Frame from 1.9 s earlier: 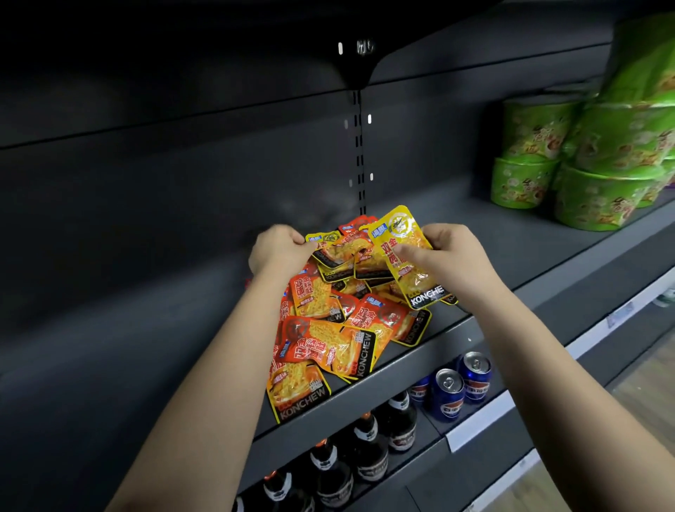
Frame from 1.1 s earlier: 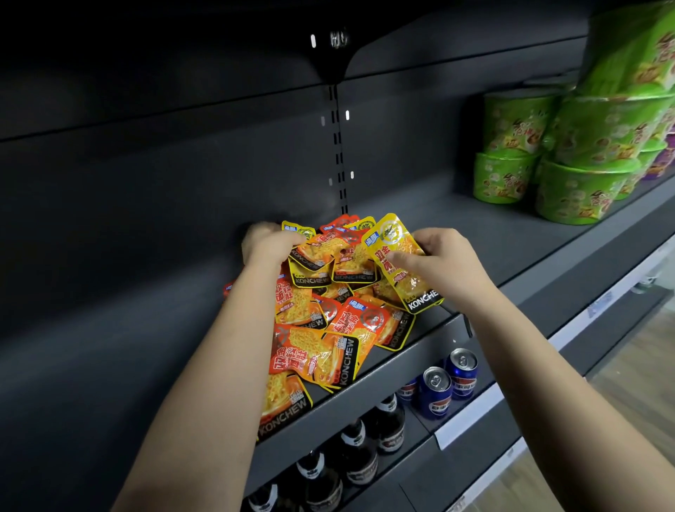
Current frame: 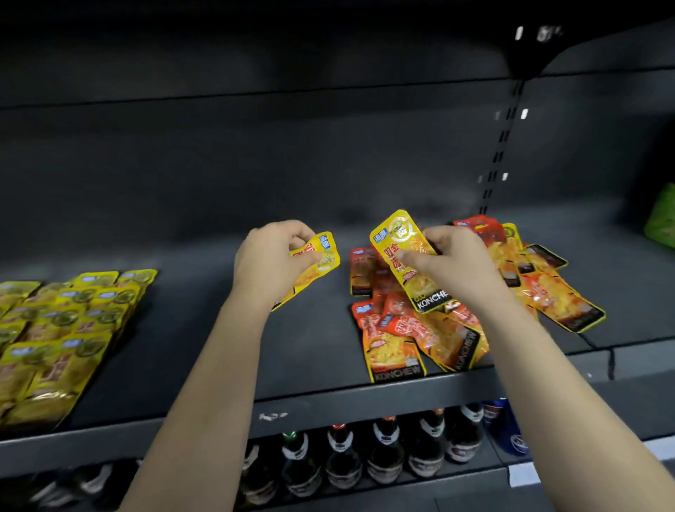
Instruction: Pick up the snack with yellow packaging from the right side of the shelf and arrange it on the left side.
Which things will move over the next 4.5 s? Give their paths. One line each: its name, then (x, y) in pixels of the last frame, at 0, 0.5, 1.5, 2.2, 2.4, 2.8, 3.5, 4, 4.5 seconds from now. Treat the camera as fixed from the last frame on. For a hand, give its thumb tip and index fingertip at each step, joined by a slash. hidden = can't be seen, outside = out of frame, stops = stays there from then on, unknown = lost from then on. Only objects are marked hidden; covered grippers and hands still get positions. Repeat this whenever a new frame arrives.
yellow snack packet: (409, 261) (269, 272) (176, 287) (177, 290) (175, 276) stops
yellow snack packet: (311, 264) (164, 276) (52, 279) (36, 281) (20, 289) (52, 289) (145, 315) (150, 318) (149, 321)
left hand: (317, 254)/(315, 245) (177, 270)/(174, 261) (70, 272)/(72, 261) (64, 277)/(58, 271) (51, 266)/(47, 259) (67, 275)/(72, 267) (79, 290)/(87, 277) (88, 295)/(96, 279) (89, 299)/(95, 282)
right hand: (396, 252)/(413, 266) (252, 267)/(268, 273) (169, 282)/(167, 280) (166, 269)/(189, 266) (112, 246)/(122, 259) (86, 279)/(88, 259) (150, 304)/(163, 292) (157, 306)/(173, 293) (157, 308)/(183, 285)

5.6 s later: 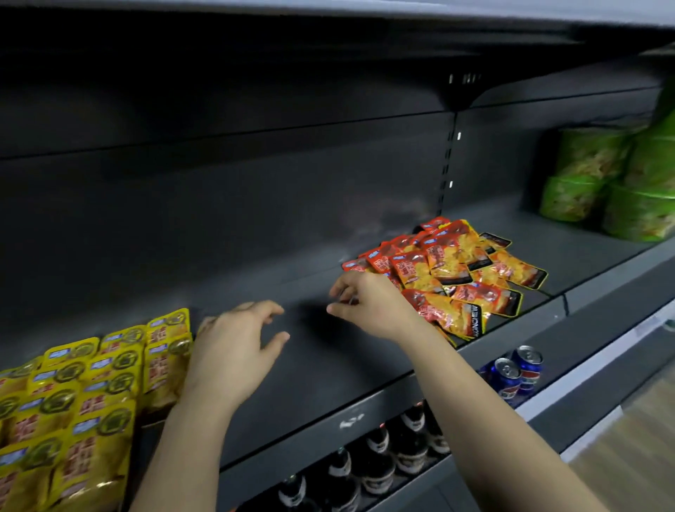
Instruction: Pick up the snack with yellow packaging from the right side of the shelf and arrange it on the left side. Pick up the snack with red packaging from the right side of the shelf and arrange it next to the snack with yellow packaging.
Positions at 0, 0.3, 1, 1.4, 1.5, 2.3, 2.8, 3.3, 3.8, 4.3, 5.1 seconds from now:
red snack packet: (409, 330) (409, 330) (413, 338) (391, 325) (384, 319) (426, 270) (448, 262) (446, 260) (397, 265) (314, 295) (247, 311)
red snack packet: (387, 287) (387, 287) (387, 287) (387, 287) (387, 287) (388, 294) (388, 299) (379, 296) (314, 305) (216, 338) (144, 346)
left hand: (285, 335)/(282, 314) (360, 317)/(354, 298) (438, 328)/(386, 282) (415, 326)/(370, 272) (401, 318)/(362, 263) (404, 259)/(370, 231) (396, 278)/(376, 291) (398, 289)/(379, 282) (335, 293)/(316, 285) (236, 326)/(215, 317) (161, 334)/(140, 325)
right hand: (328, 307)/(333, 296) (382, 292)/(385, 286) (422, 287)/(424, 283) (427, 280)/(430, 278) (426, 280)/(427, 277) (429, 264)/(426, 255) (446, 256)/(456, 252) (443, 253)/(453, 249) (392, 261)/(393, 253) (305, 292)/(308, 286) (238, 306)/(244, 297)

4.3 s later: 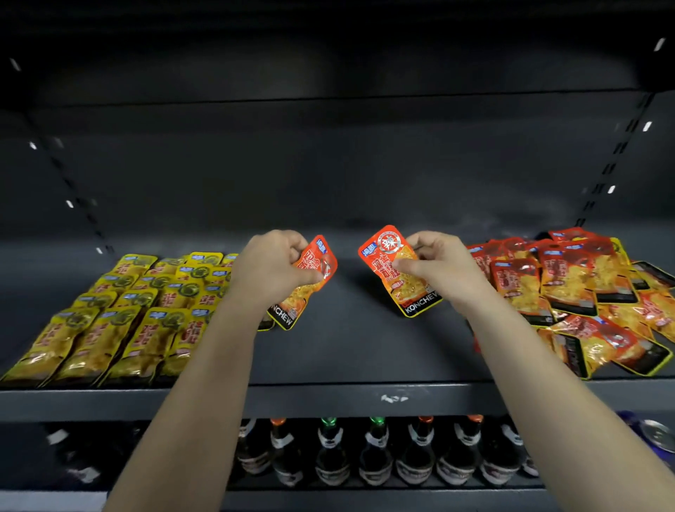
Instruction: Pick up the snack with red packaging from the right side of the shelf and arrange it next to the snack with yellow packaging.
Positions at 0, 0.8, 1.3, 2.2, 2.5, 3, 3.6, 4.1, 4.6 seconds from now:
red snack packet: (400, 271) (336, 269) (336, 269) (335, 260) stops
red snack packet: (305, 282) (247, 269) (247, 270) (301, 255) (331, 268) (339, 292) stops
left hand: (322, 277)/(308, 264) (266, 265)/(254, 253) (265, 267)/(252, 253) (309, 243)/(300, 236) (289, 267)/(285, 257) (271, 274)/(268, 264) (298, 272)/(294, 262) (404, 284)/(399, 271) (511, 288)/(503, 278)
right hand: (392, 266)/(397, 260) (330, 262)/(338, 256) (334, 261)/(343, 262) (305, 261)/(304, 239) (332, 257)/(335, 260) (333, 283)/(345, 286) (340, 282)/(356, 272) (469, 283)/(479, 273) (563, 302)/(569, 294)

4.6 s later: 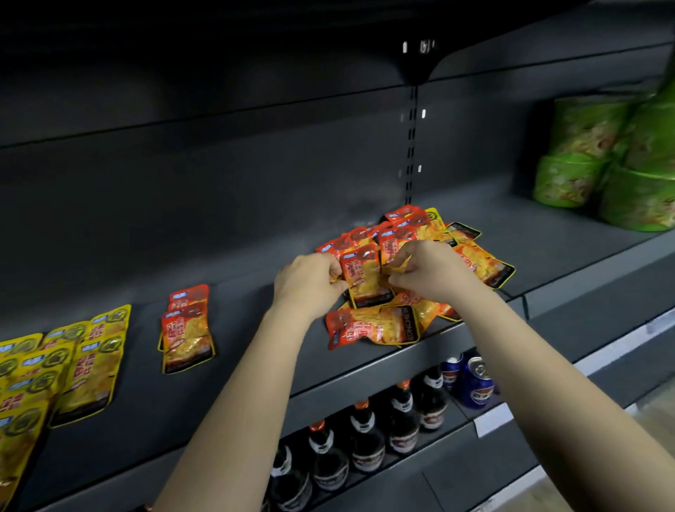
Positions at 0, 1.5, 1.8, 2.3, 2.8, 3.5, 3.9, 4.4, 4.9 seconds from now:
red snack packet: (366, 277) (397, 255) (405, 253) (409, 256) (395, 260) (302, 293) (225, 336) (177, 363) (186, 360)
red snack packet: hidden hidden (314, 277) (315, 272) (297, 274) (177, 325) (91, 375) (60, 405) (46, 408)
left hand: (345, 280)/(339, 271) (367, 256)/(364, 250) (332, 271)/(298, 259) (342, 275)/(308, 277) (299, 271)/(291, 271) (168, 327)/(155, 317) (75, 375)/(67, 363) (56, 398)/(49, 380) (46, 399)/(38, 377)
right hand: (389, 279)/(393, 270) (388, 248)/(384, 240) (395, 246)/(393, 238) (399, 250)/(396, 241) (386, 257)/(384, 248) (290, 298)/(285, 290) (207, 345)/(197, 324) (166, 357)/(168, 343) (173, 358)/(183, 339)

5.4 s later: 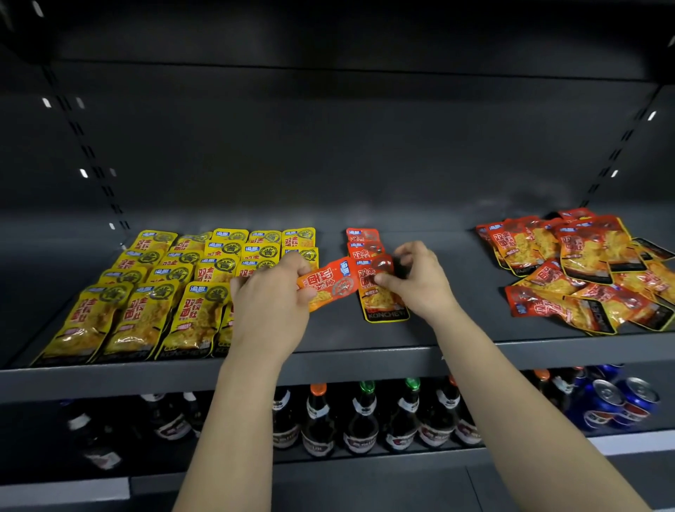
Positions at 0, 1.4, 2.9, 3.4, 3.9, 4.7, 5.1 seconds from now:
red snack packet: (381, 288) (371, 267) stops
red snack packet: (326, 284) (388, 304) stops
left hand: (310, 280)/(307, 265) (308, 304)/(306, 287) (351, 292)/(349, 276) (458, 276)/(454, 262) (521, 258)/(514, 253) (534, 250)/(497, 214) (522, 240)/(495, 195)
right hand: (376, 276)/(395, 254) (388, 291)/(393, 278) (427, 275)/(433, 268) (537, 267)/(538, 257) (604, 276)/(601, 265) (602, 267)/(601, 258) (601, 261)/(600, 255)

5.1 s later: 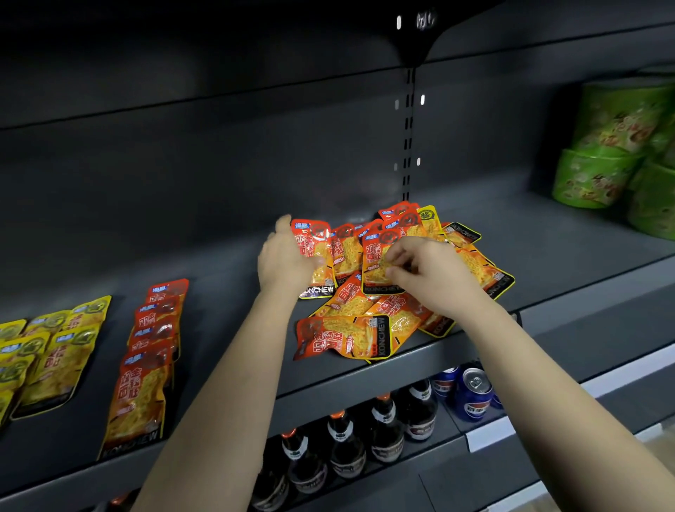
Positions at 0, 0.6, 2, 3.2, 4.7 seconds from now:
red snack packet: (314, 259) (379, 240) (408, 252) (245, 269) (213, 292)
red snack packet: (346, 250) hidden (331, 243) (135, 296) (94, 304)
left hand: (324, 259)/(288, 217) (370, 231)/(366, 213) (341, 251)/(323, 235) (122, 309)/(124, 292) (84, 313)/(83, 299)
right hand: (385, 269)/(386, 262) (372, 242)/(371, 226) (398, 251)/(397, 240) (235, 270)/(244, 270) (204, 288)/(221, 281)

